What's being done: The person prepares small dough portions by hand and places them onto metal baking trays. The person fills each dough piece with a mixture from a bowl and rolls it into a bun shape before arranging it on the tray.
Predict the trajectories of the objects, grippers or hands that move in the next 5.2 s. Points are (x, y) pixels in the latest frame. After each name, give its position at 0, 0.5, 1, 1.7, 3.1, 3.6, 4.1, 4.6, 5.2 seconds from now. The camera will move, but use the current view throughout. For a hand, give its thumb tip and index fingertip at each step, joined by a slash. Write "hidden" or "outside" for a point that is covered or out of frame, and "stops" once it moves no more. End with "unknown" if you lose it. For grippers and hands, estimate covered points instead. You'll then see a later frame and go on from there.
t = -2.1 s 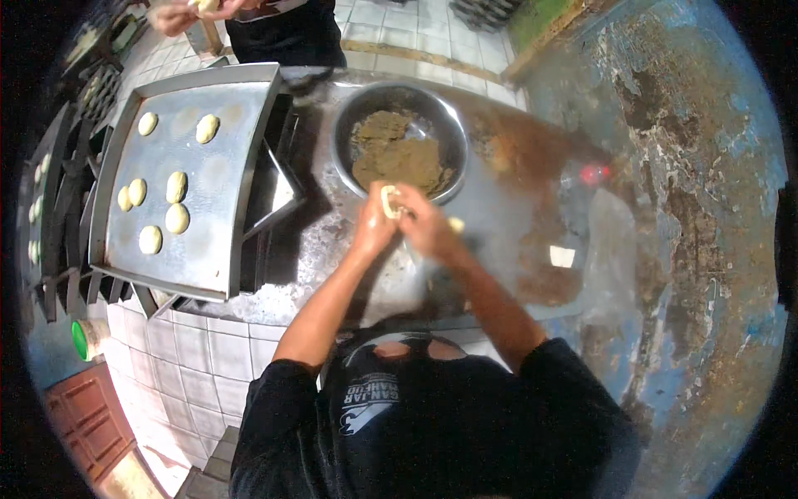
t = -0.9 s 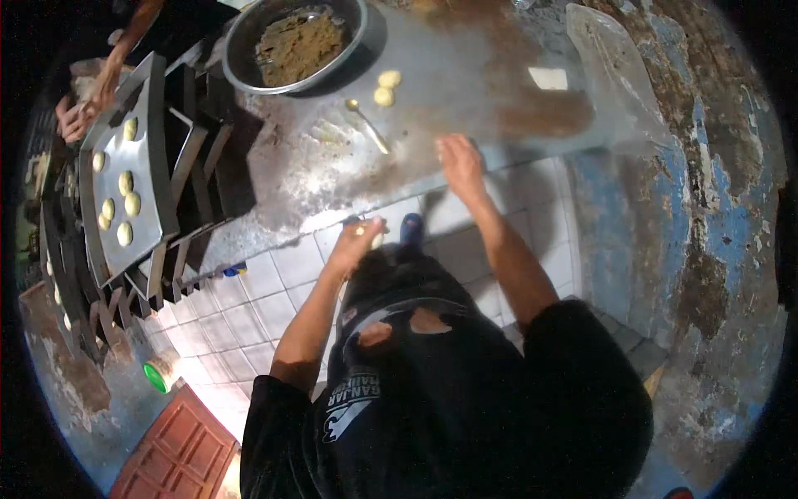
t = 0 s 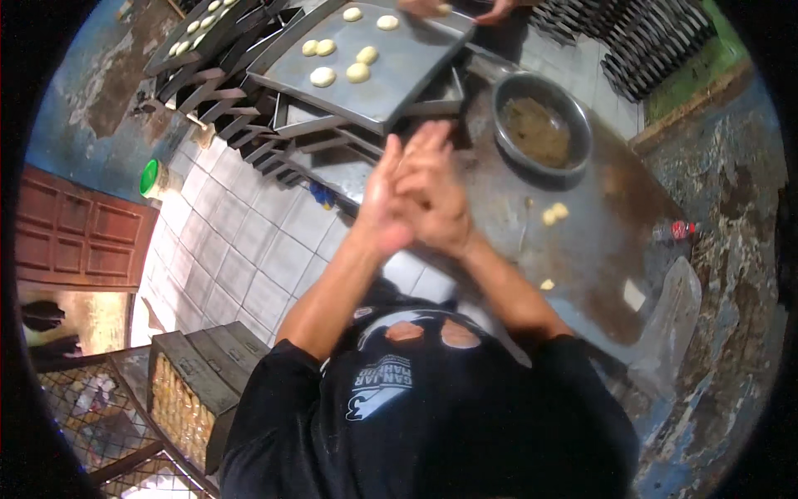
pale dough bun: (372, 149) (289, 76) (291, 71) (295, 65) stops
pale dough bun: (325, 47) (325, 47) (325, 47) (341, 90) (498, 154) (531, 158) (533, 167) (517, 214) (374, 110)
left hand: (417, 154)/(442, 142) (270, 103)/(287, 93) (220, 163)/(231, 160) (305, 79)/(321, 74) (510, 159)/(505, 143) (538, 165)/(531, 147) (556, 181)/(552, 168) (544, 226)/(542, 183) (347, 92)/(349, 79)
right hand: (392, 194)/(409, 189) (297, 59)/(293, 68) (292, 77)/(292, 63) (331, 81)/(338, 63) (540, 154)/(540, 147) (541, 158)/(548, 141) (566, 181)/(573, 160) (540, 216)/(536, 207) (357, 85)/(351, 89)

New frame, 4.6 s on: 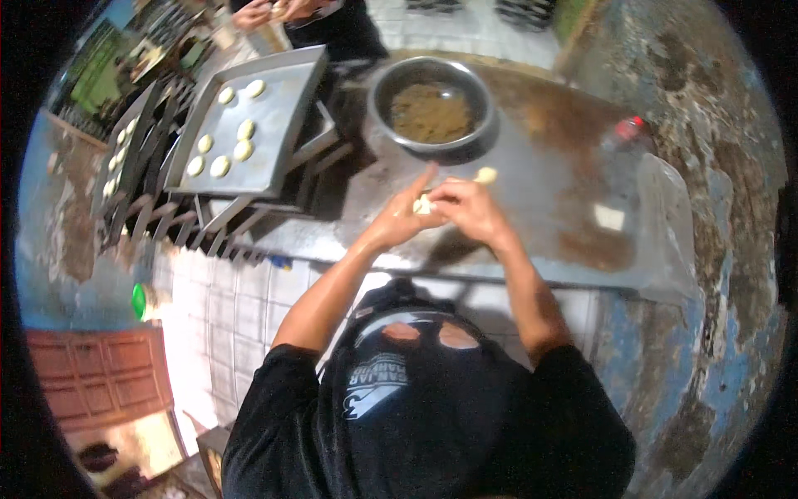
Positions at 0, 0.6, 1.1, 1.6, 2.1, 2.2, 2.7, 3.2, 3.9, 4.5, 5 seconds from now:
pale dough bun: (424, 205) (253, 182) (224, 151) (205, 129) stops
pale dough bun: (204, 143) (204, 143) (204, 143) (207, 150) (303, 197) (358, 196) (385, 171) (403, 154) (442, 170) (425, 233) (304, 208)
left hand: (443, 205)/(428, 165) (224, 183)/(227, 168) (187, 301)/(191, 297) (183, 227)/(186, 219) (289, 183)/(306, 184) (336, 181)/(354, 186) (418, 210)/(419, 199) (418, 165)/(409, 149) (456, 180)/(442, 151) (442, 233)/(442, 205) (271, 198)/(301, 176)
right hand: (436, 198)/(430, 191) (231, 173)/(232, 176) (220, 131)/(221, 122) (213, 152)/(204, 143) (302, 198)/(301, 185) (352, 201)/(355, 188) (407, 195)/(407, 184) (459, 115)/(462, 113) (455, 163)/(467, 146) (438, 230)/(443, 203) (283, 218)/(292, 200)

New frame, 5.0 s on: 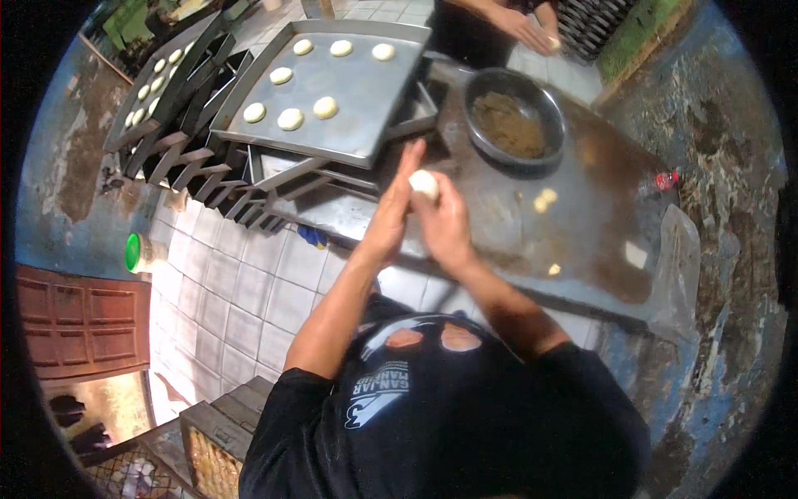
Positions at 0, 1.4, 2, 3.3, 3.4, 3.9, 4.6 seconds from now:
pale dough bun: (424, 186) (363, 76) stops
pale dough bun: (325, 107) (335, 110) (522, 220) (509, 140) (516, 150) (536, 216) (476, 237)
left hand: (399, 165)/(421, 151) (258, 160)/(269, 149) (509, 196)/(515, 214) (519, 149)/(507, 136) (527, 157)/(514, 140) (552, 219)/(546, 204) (467, 206)/(483, 204)
right hand: (406, 190)/(413, 173) (337, 104)/(343, 96) (515, 222)/(518, 210) (521, 144)/(517, 130) (530, 155)/(527, 136) (555, 220)/(564, 198) (477, 248)/(498, 218)

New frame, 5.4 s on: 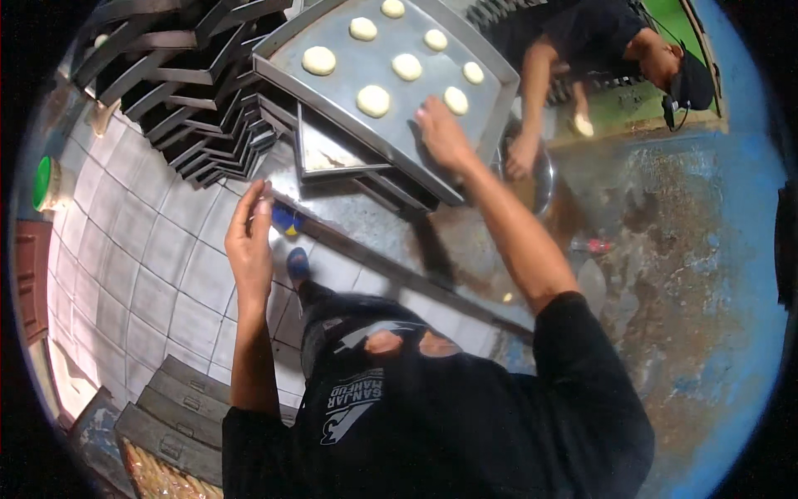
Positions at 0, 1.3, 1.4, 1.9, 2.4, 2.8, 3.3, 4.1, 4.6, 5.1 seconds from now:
pale dough bun: (319, 60) (319, 60) (319, 60) (319, 60) (317, 57) (325, 35) (337, 5) (340, 65) (340, 65) hidden
pale dough bun: (363, 29) (363, 29) (363, 29) (363, 29) (358, 23) (365, 11) outside (381, 32) (381, 32) hidden
pale dough bun: (456, 101) (456, 101) (456, 101) (456, 101) (454, 90) (484, 61) (471, 69) (448, 108) (448, 108) hidden
pale dough bun: hidden (429, 133) (429, 133) (429, 133) (430, 128) (443, 113) (464, 89) (531, 166) hidden hidden
pale dough bun: hidden hidden hidden hidden hidden hidden (383, 144) (492, 317) (479, 311) (498, 290)
metal baking tray: (397, 77) (397, 77) (397, 77) (409, 68) (394, 63) (431, 40) (410, 48) (410, 66) stops
left hand: (269, 202)/(265, 180) (458, 159)/(460, 118) (458, 160)/(461, 120) (467, 200)/(470, 176) (366, 128)/(367, 106) (446, 24)/(427, 10) (407, 63)/(389, 50) (507, 295)/(499, 302) (478, 309)/(475, 297) (507, 300)/(505, 295)
right hand: (410, 119)/(422, 110) (519, 187)/(521, 181) (519, 188)/(520, 184) (485, 130)/(485, 100) (448, 163)/(453, 140) (411, 179)/(406, 176) (385, 147)/(392, 137) (498, 317)/(502, 308) (497, 314)/(501, 307) (500, 298)/(506, 291)

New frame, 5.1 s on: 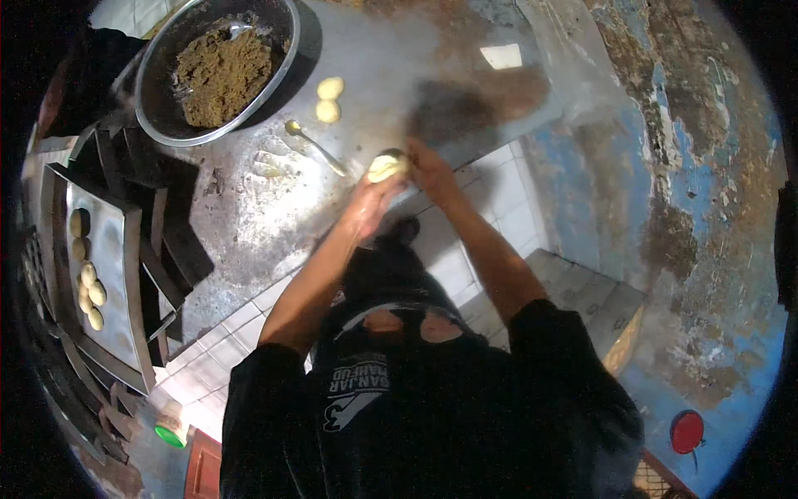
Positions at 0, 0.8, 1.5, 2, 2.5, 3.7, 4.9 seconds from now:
pale dough bun: (387, 166) (421, 129) (251, 152) (230, 124) (274, 112) (173, 340) (120, 347)
pale dough bun: (95, 319) (95, 319) (95, 319) (95, 319) (95, 319) (95, 319) (137, 386)
left hand: (399, 178)/(398, 165) (411, 119)/(407, 111) (276, 148)/(250, 132) (248, 114)/(219, 114) (299, 105)/(258, 94) (148, 365)/(134, 337) (148, 397)/(139, 376)
right hand: (407, 163)/(407, 144) (434, 132)/(427, 109) (251, 61)/(245, 57) (231, 75)/(228, 79) (278, 95)/(269, 73) (147, 352)/(157, 351) (140, 380)/(127, 377)

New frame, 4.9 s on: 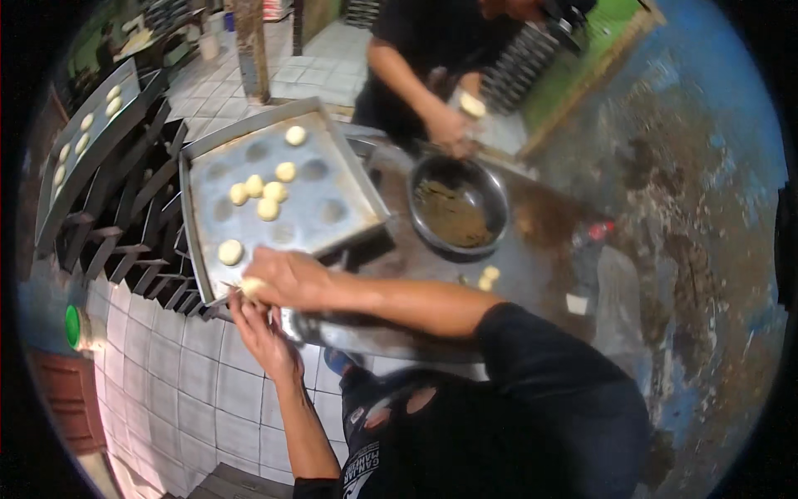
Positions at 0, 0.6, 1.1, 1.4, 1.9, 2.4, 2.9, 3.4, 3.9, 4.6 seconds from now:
pale dough bun: (253, 288) (475, 315) (436, 249) (434, 248) (469, 254) (495, 306) (407, 304) (209, 205) (210, 212) (210, 212)
pale dough bun: (238, 193) (238, 193) (238, 193) (238, 193) (238, 193) (238, 193) (238, 193) hidden hidden (414, 305)
left hand: (243, 306)/(243, 287) (447, 320)/(443, 312) (454, 259)/(437, 240) (450, 251)/(433, 237) (482, 261)/(469, 240) (512, 301)/(504, 287) (392, 286)/(401, 267) (216, 290)/(208, 279) (211, 311)/(205, 300) (402, 292)/(415, 299)
right hand: (260, 290)/(249, 273) (476, 316)/(471, 302) (465, 206)/(463, 201) (463, 219)/(460, 213) (486, 243)/(490, 226) (518, 303)/(523, 282) (410, 316)/(414, 284) (206, 215)/(209, 197) (201, 198)/(198, 192) (421, 317)/(415, 299)

